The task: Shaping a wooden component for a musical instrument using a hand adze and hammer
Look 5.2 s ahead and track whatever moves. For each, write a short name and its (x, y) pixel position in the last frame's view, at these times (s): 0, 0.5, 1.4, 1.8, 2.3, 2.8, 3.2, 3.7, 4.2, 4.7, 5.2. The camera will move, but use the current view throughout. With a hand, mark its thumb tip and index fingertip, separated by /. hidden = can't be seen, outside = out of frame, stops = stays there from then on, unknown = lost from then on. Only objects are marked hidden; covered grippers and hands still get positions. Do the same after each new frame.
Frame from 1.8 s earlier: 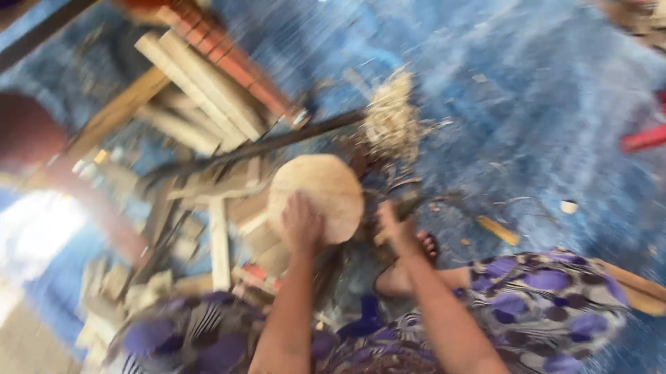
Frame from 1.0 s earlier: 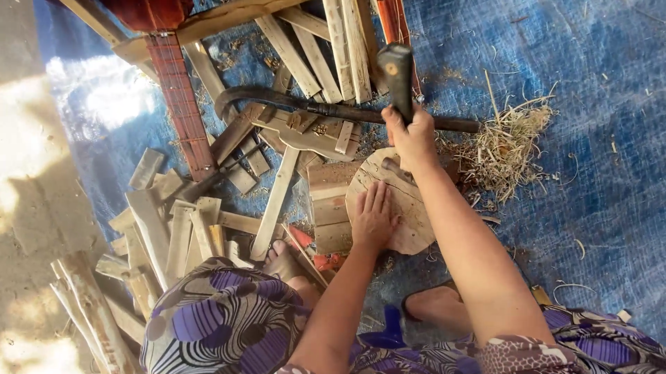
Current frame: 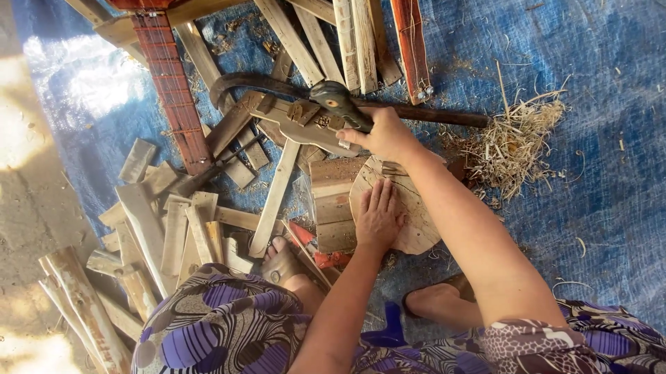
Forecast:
round wooden board: (401, 203) (404, 196) (405, 201) (406, 203) (408, 201) (402, 203) (396, 212) (386, 192) (402, 205) (406, 203) (406, 200)
claw hammer with black grip: (379, 136) (359, 129) (386, 143) (386, 143) (362, 134) (367, 141) (353, 160) (390, 158) (401, 146) (392, 139) (369, 136)
left hand: (403, 217)/(394, 186) (402, 213)/(397, 192) (365, 175)/(371, 163) (369, 173)/(371, 164) (368, 174)/(371, 172) (363, 185)/(367, 176) (373, 205)/(367, 208) (354, 164)/(352, 162) (362, 177)/(367, 166) (366, 175)/(369, 164) (368, 173)/(370, 163)
right hand: (341, 133)/(358, 138) (322, 123)/(339, 117) (350, 133)/(365, 139) (362, 132)/(372, 135) (325, 132)/(341, 136) (330, 150)/(349, 150) (332, 171)/(338, 155) (381, 166)/(380, 161) (383, 147)/(395, 158) (378, 139)/(388, 151) (348, 134)/(364, 145)

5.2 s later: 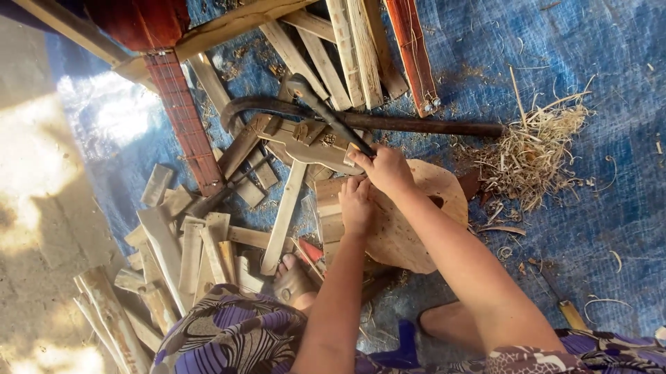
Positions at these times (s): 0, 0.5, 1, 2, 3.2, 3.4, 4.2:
round wooden board: (414, 215) (413, 216) (414, 214) (409, 219) (401, 219) stops
claw hammer with black grip: (370, 155) (373, 145) (383, 161) (493, 223) (472, 237) stops
right hand: (349, 155)/(367, 164) (359, 146)/(372, 163) (372, 163)/(380, 175) (509, 194)/(495, 202) (478, 215)/(462, 219) stops

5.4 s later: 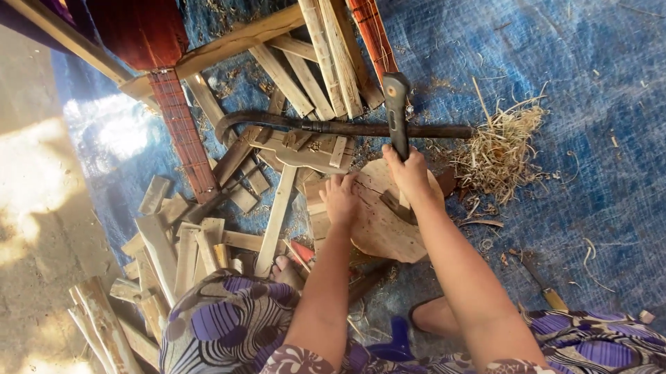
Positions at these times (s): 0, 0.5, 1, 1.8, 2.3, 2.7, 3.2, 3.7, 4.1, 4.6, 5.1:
round wooden board: (393, 211) (399, 210) (399, 213) (391, 211) (357, 208) (359, 210) (362, 210) (375, 206) (376, 224) (371, 211) (371, 209)
claw hammer with black grip: (402, 156) (354, 148) (419, 167) (456, 235) (439, 247) (431, 249) (436, 254) (452, 283) (428, 230) (421, 229) (412, 231)
left hand: (357, 187)/(357, 178) (357, 183)/(358, 183) (369, 183)/(362, 180) (413, 183)/(403, 179) (372, 185)/(369, 170) (359, 187)/(375, 169) (365, 190)/(380, 174) (379, 199)/(394, 173) (391, 183)/(411, 195) (382, 205)/(393, 177) (372, 191)/(379, 168)
right hand: (384, 149)/(388, 161) (333, 146)/(345, 154) (394, 157)/(394, 166) (489, 227)/(465, 230) (458, 240)/(444, 244) (438, 252)/(462, 237) (425, 264)/(422, 253) (437, 279)/(437, 274) (414, 229)/(419, 227) (409, 232)/(412, 231) (409, 228)/(402, 230)

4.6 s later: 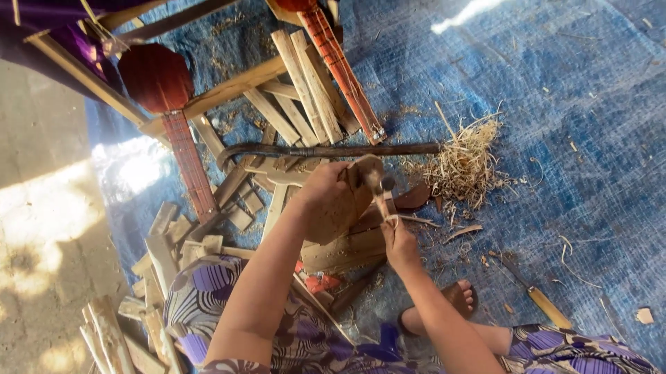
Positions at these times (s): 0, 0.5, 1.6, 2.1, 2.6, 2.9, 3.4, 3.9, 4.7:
round wooden board: (340, 201) (343, 202) (368, 226) (369, 228) (370, 221) (369, 221) (369, 223) (370, 222) (374, 221)
claw hammer with black grip: (392, 221) (388, 227) (360, 234) (345, 199) (359, 202) (402, 193) (366, 173) (347, 158) (363, 164)
left hand: (348, 194)/(358, 171) (341, 185)/(348, 166) (344, 224)/(325, 200) (346, 224)/(325, 200) (354, 226)/(326, 196) (355, 227)/(326, 196) (355, 228)/(328, 198) (355, 231)/(328, 197) (340, 221)/(332, 197)
right hand: (381, 224)/(385, 224) (383, 223)/(379, 228) (349, 224)/(351, 204) (336, 205)/(335, 188) (353, 191)/(357, 192) (448, 178)/(431, 184) (364, 127)/(351, 141) (329, 114)/(334, 129) (366, 116)/(361, 133)

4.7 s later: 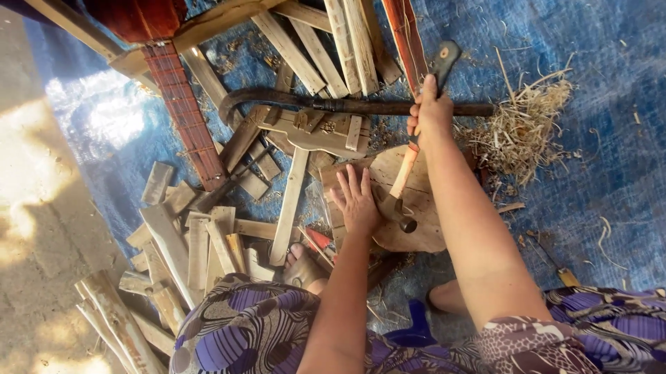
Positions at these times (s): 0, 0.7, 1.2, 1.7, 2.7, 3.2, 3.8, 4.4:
claw hammer with black grip: (417, 140) (406, 122) (392, 121) (387, 132) (379, 130) (372, 150) (385, 128) (367, 126)
left hand: (372, 196)/(364, 169) (393, 209)/(364, 167) (396, 206)/(364, 166) stops
right hand: (430, 75)/(420, 99) (401, 57)/(400, 78) (378, 62)/(377, 86) (366, 90)/(364, 111) (352, 95)/(359, 111) (342, 137)/(349, 140) (355, 86)/(364, 93) (332, 92)/(343, 107)

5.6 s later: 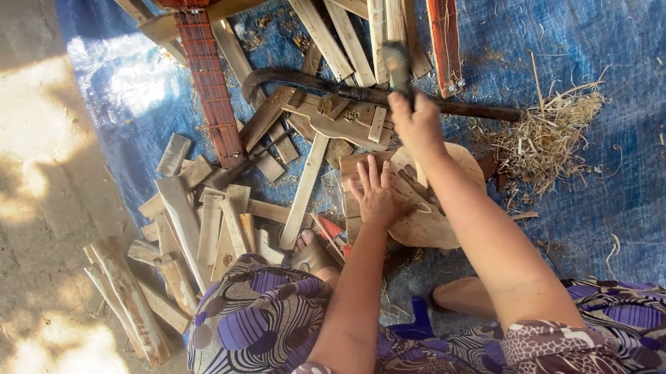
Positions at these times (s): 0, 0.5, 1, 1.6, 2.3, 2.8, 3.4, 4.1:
round wooden board: (434, 195) (435, 193) (436, 194) (430, 200) (427, 201) (429, 208) (431, 202) (424, 208)
claw hammer with black grip: (412, 130) (406, 128) (384, 158) (380, 174) (396, 193) (401, 131) (387, 154) (396, 170)
left hand: (413, 205)/(385, 163) (413, 205)/(384, 161) (409, 206)/(382, 169) (399, 178)/(386, 166) (390, 161)/(391, 159) (394, 159)/(395, 158) (409, 142)/(407, 150) (400, 166)/(390, 162)
right hand: (392, 91)/(393, 104) (380, 98)/(382, 111) (345, 154)/(356, 151) (340, 176)/(351, 163) (348, 204)/(363, 192) (368, 115)/(379, 134) (348, 154)/(364, 159) (350, 173)/(368, 171)

